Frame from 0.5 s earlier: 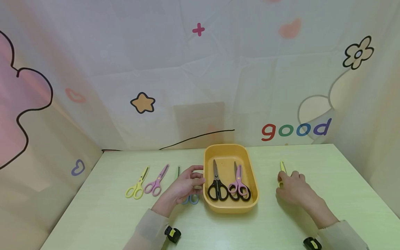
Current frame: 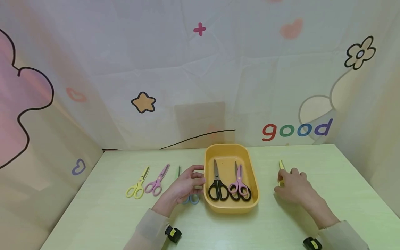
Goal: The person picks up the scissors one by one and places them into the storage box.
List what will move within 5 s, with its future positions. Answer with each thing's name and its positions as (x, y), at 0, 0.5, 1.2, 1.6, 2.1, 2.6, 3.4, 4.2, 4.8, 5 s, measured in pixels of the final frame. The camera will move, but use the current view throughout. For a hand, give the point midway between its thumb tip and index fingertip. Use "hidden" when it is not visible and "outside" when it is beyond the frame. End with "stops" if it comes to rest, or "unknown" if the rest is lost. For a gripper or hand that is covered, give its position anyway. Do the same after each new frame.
yellow scissors: (283, 170) (279, 163) (262, 161) (250, 162) (239, 167) (238, 175) (241, 170) (241, 181) stops
right hand: (274, 181) (270, 176) (254, 175) (242, 176) (233, 180) (230, 186) (232, 182) (248, 163) (251, 167) (250, 168)

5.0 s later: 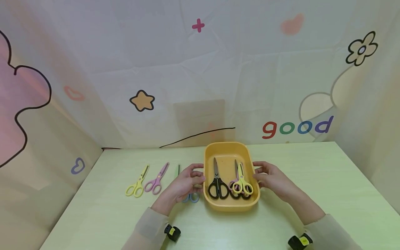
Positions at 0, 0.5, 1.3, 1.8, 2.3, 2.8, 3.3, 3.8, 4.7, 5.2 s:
blue scissors: (191, 194) (191, 194) (191, 194) (193, 179) (192, 177) (194, 175) (191, 174) (181, 172) (177, 174) (176, 176)
left hand: (207, 168) (206, 169) (201, 179) (200, 192) (200, 190) (201, 190) (197, 187) (189, 185) (183, 187) (183, 191)

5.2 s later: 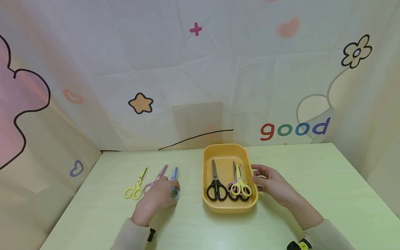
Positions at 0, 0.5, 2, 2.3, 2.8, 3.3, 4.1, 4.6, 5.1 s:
blue scissors: (174, 178) (174, 178) (176, 175) (176, 172) (184, 166) (193, 162) (213, 164) (220, 172) (217, 174)
left hand: (182, 193) (183, 192) (185, 189) (186, 185) (193, 179) (202, 175) (220, 175) (225, 181) (223, 185)

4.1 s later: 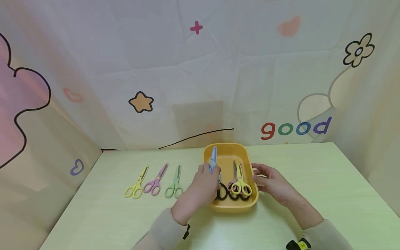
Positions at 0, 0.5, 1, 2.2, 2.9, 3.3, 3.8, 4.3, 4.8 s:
blue scissors: (213, 163) (220, 171) (218, 173) (220, 180) stops
left hand: (220, 174) (225, 181) (223, 184) (224, 176) (198, 170) (192, 180) (186, 185) stops

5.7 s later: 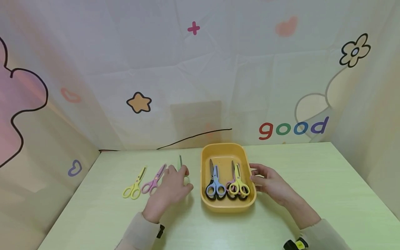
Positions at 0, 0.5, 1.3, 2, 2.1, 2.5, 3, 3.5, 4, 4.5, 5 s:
green scissors: (180, 166) (194, 161) (217, 164) (216, 172) (215, 172) (213, 173) (213, 176) stops
left hand: (192, 177) (203, 174) (225, 178) (225, 180) (224, 180) (224, 181) (223, 175) (219, 171) (199, 170) (176, 172) (164, 183)

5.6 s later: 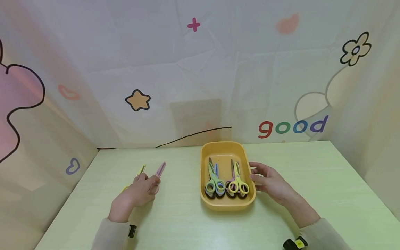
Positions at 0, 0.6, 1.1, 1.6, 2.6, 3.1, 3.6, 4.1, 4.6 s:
pink scissors: (157, 174) (164, 174) (165, 173) (166, 172) (174, 160) (186, 156) (199, 156) (216, 155) (224, 161)
left hand: (162, 186) (170, 184) (170, 182) (171, 181) (182, 172) (194, 169) (207, 170) (222, 170) (230, 176)

